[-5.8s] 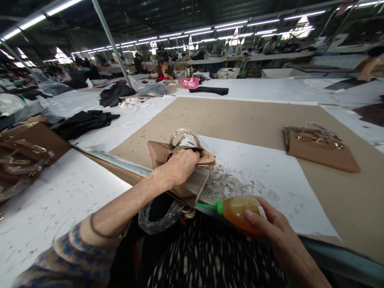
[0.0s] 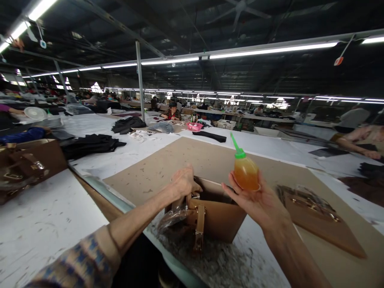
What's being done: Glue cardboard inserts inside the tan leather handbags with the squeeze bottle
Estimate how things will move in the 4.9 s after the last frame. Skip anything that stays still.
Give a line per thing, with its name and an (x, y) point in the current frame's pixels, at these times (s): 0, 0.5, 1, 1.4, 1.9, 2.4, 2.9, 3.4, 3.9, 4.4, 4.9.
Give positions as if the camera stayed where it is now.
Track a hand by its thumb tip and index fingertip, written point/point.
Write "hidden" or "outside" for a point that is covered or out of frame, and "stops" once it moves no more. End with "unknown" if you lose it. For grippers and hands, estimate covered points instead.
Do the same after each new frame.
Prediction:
tan leather handbag: (211, 214) (210, 214) (211, 214) (210, 212) (178, 227) (163, 259) (160, 265) (160, 265) (161, 268) (161, 267) (162, 263)
amber glue squeeze bottle with green nozzle: (246, 173) (246, 174) (250, 177) (260, 184) (286, 226) (280, 235) (266, 236) (262, 246) (262, 241) (258, 243) (257, 264)
left hand: (201, 191)/(192, 174) (201, 189)/(189, 185) (194, 187)/(194, 185) (200, 175)/(198, 177) (200, 183)/(201, 181) (198, 211)/(198, 208) (198, 212)/(200, 208) (200, 211)/(200, 204) (196, 213)/(196, 210) stops
right hand: (256, 172)/(247, 169) (257, 172)/(247, 170) (261, 173)/(249, 172) (270, 182)/(256, 179) (296, 228)/(284, 209) (288, 250)/(287, 217) (273, 252)/(272, 221) (269, 262)/(265, 232) (266, 255)/(266, 224) (264, 255)/(261, 226) unknown

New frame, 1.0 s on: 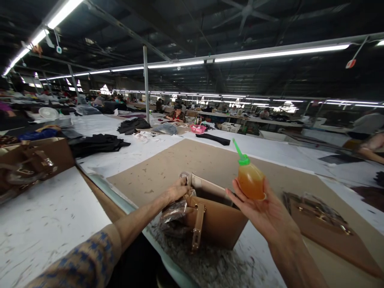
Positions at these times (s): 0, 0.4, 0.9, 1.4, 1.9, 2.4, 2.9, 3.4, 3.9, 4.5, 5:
tan leather handbag: (210, 218) (209, 215) (176, 229) (160, 261) (157, 266) (156, 267) (157, 270) (158, 268) (159, 265) (160, 261) (161, 258)
amber glue squeeze bottle with green nozzle: (251, 181) (261, 189) (287, 234) (280, 243) (266, 243) (261, 253) (261, 248) (257, 250) (255, 272) outside outside
left hand: (194, 189)/(194, 188) (199, 177)/(198, 179) (199, 185)/(201, 184) (196, 213)/(197, 211) (196, 215)/(199, 210) (199, 213)/(199, 206) (195, 215)/(195, 213) (194, 216)/(195, 213) (193, 217)/(194, 211) (191, 218)/(193, 215) (192, 216)/(193, 215)
right hand: (262, 177)/(250, 176) (272, 187)/(257, 183) (297, 237)/(286, 216) (288, 259)/(288, 225) (272, 261)/(272, 227) (268, 270)/(265, 239) (265, 263)/(266, 231) (263, 262)/(261, 232) unknown

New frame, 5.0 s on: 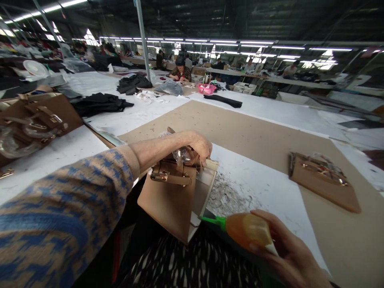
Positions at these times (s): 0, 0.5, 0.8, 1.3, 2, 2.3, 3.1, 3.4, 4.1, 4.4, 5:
tan leather handbag: (176, 194) (186, 170) (191, 157) (181, 163) (178, 166) (175, 169) (173, 173) (171, 174) stops
amber glue squeeze bottle with green nozzle: (247, 230) (260, 186) (248, 184) (242, 191) (240, 185) (240, 187) (238, 184) (238, 191) stops
right hand: (252, 238)/(252, 215) (264, 187)/(264, 177) (253, 187)/(254, 178) (245, 195)/(248, 186) (240, 186)/(244, 179) (243, 188)/(245, 181) (240, 186)/(243, 179) (241, 191)/(241, 184) (245, 193)/(242, 188) (241, 193)/(240, 187) (243, 191)/(239, 187)

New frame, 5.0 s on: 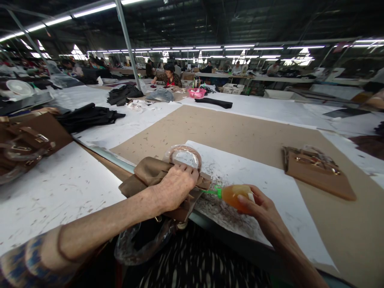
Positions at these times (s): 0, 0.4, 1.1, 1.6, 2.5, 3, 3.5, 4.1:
amber glue squeeze bottle with green nozzle: (236, 197) (237, 201) (237, 212) (238, 220) (237, 224) (239, 217) (233, 207) (229, 199)
right hand: (240, 194)/(237, 190) (241, 198)/(237, 193) (242, 209)/(234, 202) (244, 218)/(236, 208) (243, 220)/(234, 212) (242, 219)/(241, 203) (235, 210)/(237, 197) (231, 201)/(235, 192)

